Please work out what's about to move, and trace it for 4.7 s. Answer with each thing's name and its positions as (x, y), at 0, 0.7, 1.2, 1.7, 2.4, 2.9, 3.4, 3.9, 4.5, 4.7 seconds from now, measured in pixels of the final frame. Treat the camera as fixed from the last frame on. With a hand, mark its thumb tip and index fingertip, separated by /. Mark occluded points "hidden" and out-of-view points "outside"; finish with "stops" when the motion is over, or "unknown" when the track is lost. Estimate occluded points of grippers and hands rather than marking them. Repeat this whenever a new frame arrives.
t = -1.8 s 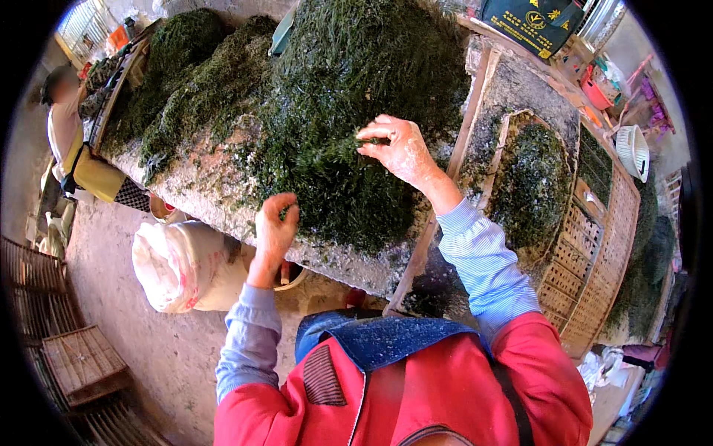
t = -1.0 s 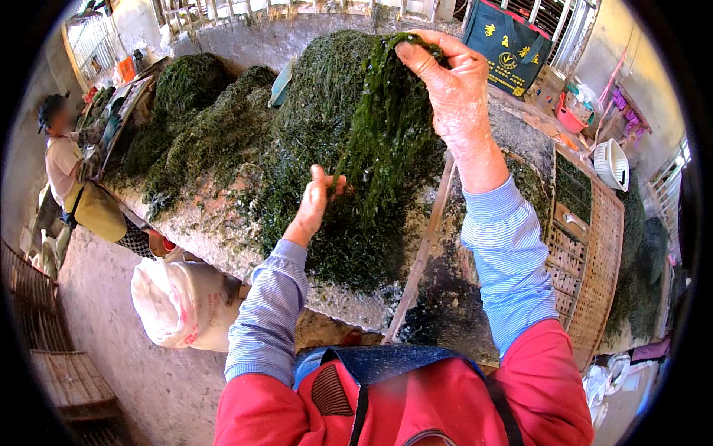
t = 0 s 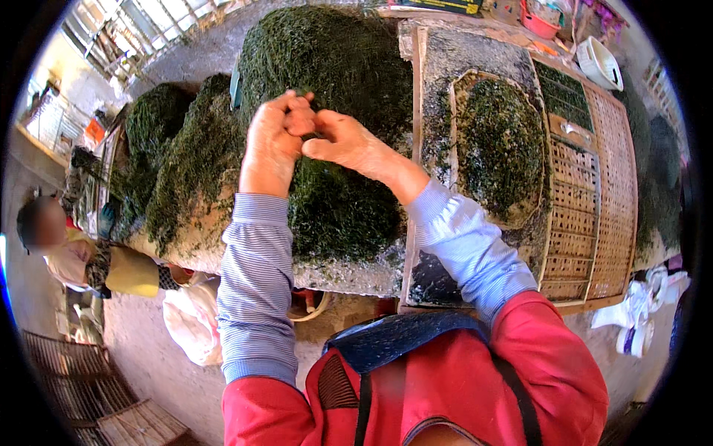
bunch of green seaweed strands: (305, 117) (290, 129) (323, 94) (301, 146) (428, 74) (626, 158) (569, 158) (563, 155) (554, 150) (564, 152)
left hand: (293, 90)/(306, 93) (283, 90)/(295, 92) (288, 40)/(293, 59) (268, 99)/(282, 111) (414, 7)/(413, 22) (628, 166)/(624, 163) (554, 149)/(538, 140) (549, 152)/(542, 153) (518, 112)/(520, 109) (565, 166)/(563, 150)
right hand: (300, 150)/(306, 131) (337, 152)/(346, 154) (333, 83)/(327, 79) (363, 143)/(368, 143) (438, 213)/(444, 210) (635, 150)/(628, 143) (599, 154)/(595, 153) (580, 146)/(573, 150) (561, 161)/(563, 156) (562, 160)/(564, 154)

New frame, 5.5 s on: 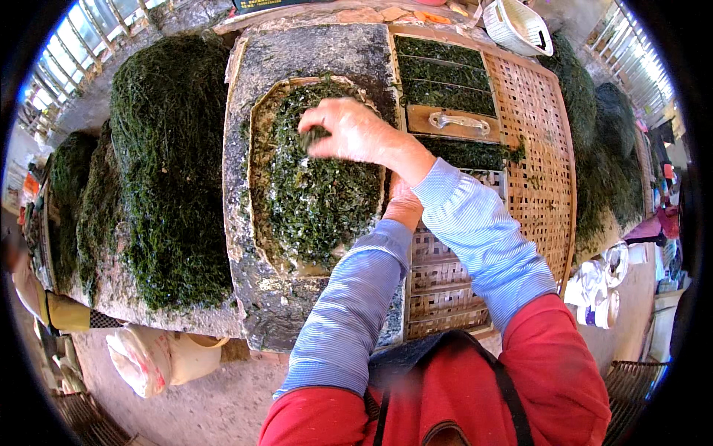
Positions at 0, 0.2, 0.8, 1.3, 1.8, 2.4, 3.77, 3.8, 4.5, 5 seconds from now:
bunch of green seaweed strands: (459, 154) (460, 153) (464, 153) (488, 155) (459, 151) (463, 151) (491, 153) (488, 153) stops
left hand: (425, 176)/(422, 149) (426, 171)/(418, 150) (418, 168)/(412, 151) (435, 174)/(437, 153) (468, 181)/(477, 163) (304, 140)/(307, 125) (410, 142)/(413, 137) (404, 146)/(407, 144) (378, 174)/(383, 160) (416, 108)/(422, 105)
right hand: (312, 153)/(305, 131) (314, 171)/(304, 158) (476, 154)/(475, 146) (504, 163)/(504, 151) (484, 144)/(478, 132) (459, 171)/(469, 155) (414, 177)/(409, 171) (415, 178)/(410, 173) (420, 179)/(418, 155) (426, 179)/(422, 166)

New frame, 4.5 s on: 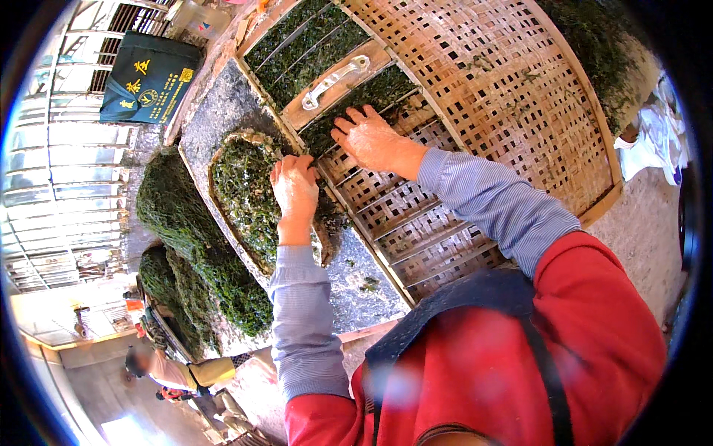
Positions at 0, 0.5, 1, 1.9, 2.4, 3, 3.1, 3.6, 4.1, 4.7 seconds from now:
bunch of green seaweed strands: (359, 105) (356, 105) (340, 116) (337, 120) (337, 120) (337, 120) (337, 120) (337, 120) (337, 120) (341, 115)
left hand: (311, 175)/(308, 162) (280, 116)/(285, 106) (337, 152)/(327, 135) (410, 202)/(384, 176) (360, 273)/(355, 264) (306, 189)/(298, 168) (300, 181)/(294, 163) (293, 146)/(295, 143) (346, 140)/(327, 133) (345, 155)/(335, 137)
right hand: (351, 152)/(338, 130) (355, 148)/(348, 138) (334, 121)/(328, 119) (325, 184)/(326, 179) (276, 131)/(270, 128) (354, 113)/(342, 108) (357, 121)/(341, 111) (347, 137)/(340, 130) (316, 169)/(313, 167) (358, 104)/(344, 102)

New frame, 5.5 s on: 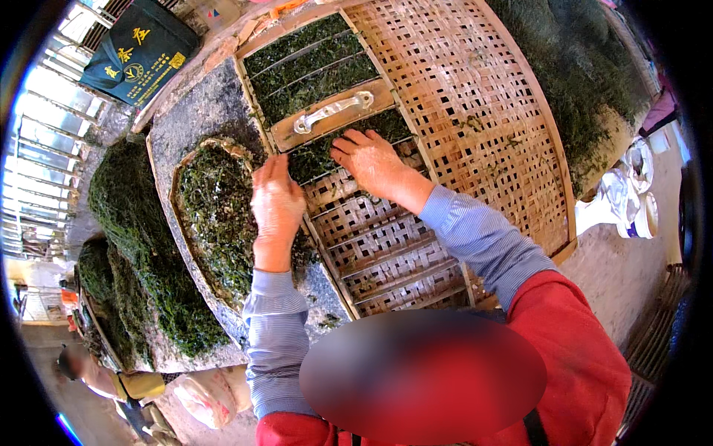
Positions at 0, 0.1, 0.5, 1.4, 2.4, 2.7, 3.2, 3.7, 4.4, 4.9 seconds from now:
wooden press block with metal handle: (332, 114) (332, 114) (332, 114) (332, 114) (328, 118) (328, 116) (340, 154) (319, 162) stops
bunch of green seaweed strands: hidden hidden hidden hidden hidden hidden hidden hidden (194, 313) (155, 319)
left hand: (288, 182)/(282, 157) (317, 186)/(319, 156) (317, 184)/(319, 162) (362, 160)/(373, 148) (335, 166)/(318, 160) (251, 145)/(254, 141) (352, 167)/(313, 133) (322, 172)/(294, 142) (189, 328)/(183, 317) (159, 323)/(154, 313)
right hand: (350, 166)/(337, 153) (357, 161)/(343, 148) (347, 173)/(336, 160) (410, 146)/(393, 136) (340, 128)/(342, 121) (331, 121)/(331, 121) (349, 149)/(333, 125) (316, 129)/(332, 90) (198, 310)/(192, 303) (151, 313)/(144, 305)

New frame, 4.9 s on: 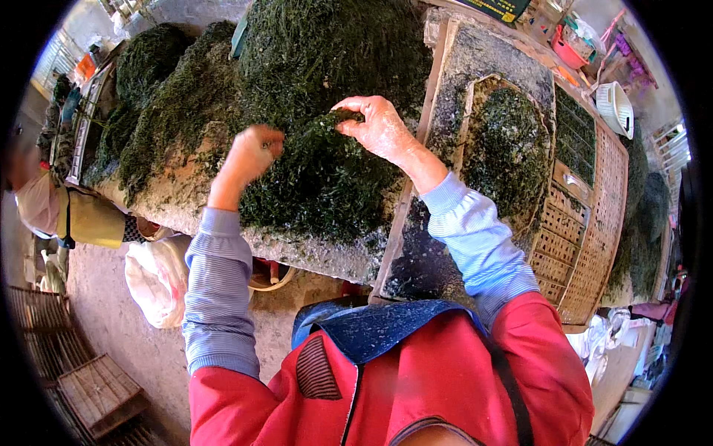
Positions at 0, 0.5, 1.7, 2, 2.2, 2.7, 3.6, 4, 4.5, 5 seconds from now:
bunch of green seaweed strands: (329, 139) (354, 66) (339, 132) (331, 68) (337, 50) (308, 87) outside (331, 10) (265, 67) (334, 94)
left hand: (280, 149)/(278, 133) (301, 37)/(347, 36) (338, 91)/(350, 106) outside outside (281, 18)/(285, 31) unknown
right hand: (336, 129)/(333, 111) (345, 25)/(338, 9) (320, 176)/(323, 161) (314, 154)/(319, 168) (315, 173)/(318, 182) (340, 152)/(347, 153) (292, 100)/(290, 105) (329, 145)/(343, 90) (359, 103)/(353, 100) (335, 16)/(330, 9)

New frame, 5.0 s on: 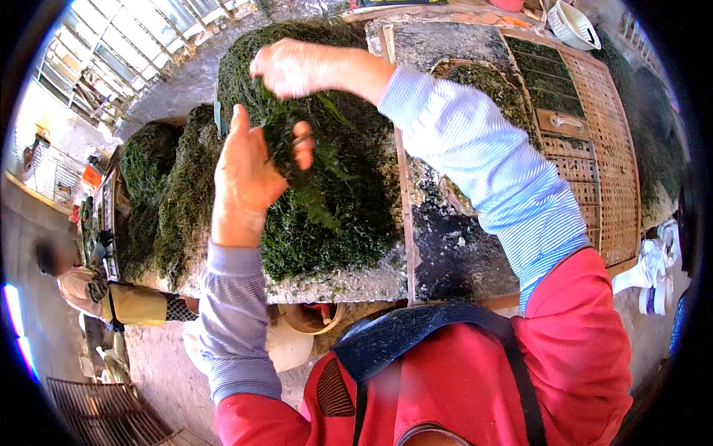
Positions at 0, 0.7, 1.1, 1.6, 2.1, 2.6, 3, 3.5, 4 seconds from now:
bunch of green seaweed strands: (295, 151) (371, 139) (588, 149) (569, 148) (561, 149) (546, 146) (582, 146) (567, 152) (560, 146)
left hand: (239, 105)/(294, 109) (345, 91)/(359, 108) (586, 158)/(576, 158) (552, 145)/(543, 141) (543, 146)/(537, 147) (478, 111)/(477, 105) (553, 164)/(548, 144) (521, 155)/(529, 140) (546, 165)/(539, 145)
right hand: (268, 86)/(263, 81) (397, 136)/(340, 170) (598, 122)/(595, 126) (601, 138)/(598, 138) (565, 143)/(561, 149) (558, 140)/(557, 151) (549, 134)/(545, 129) (507, 148)/(506, 135) (582, 148)/(584, 137)

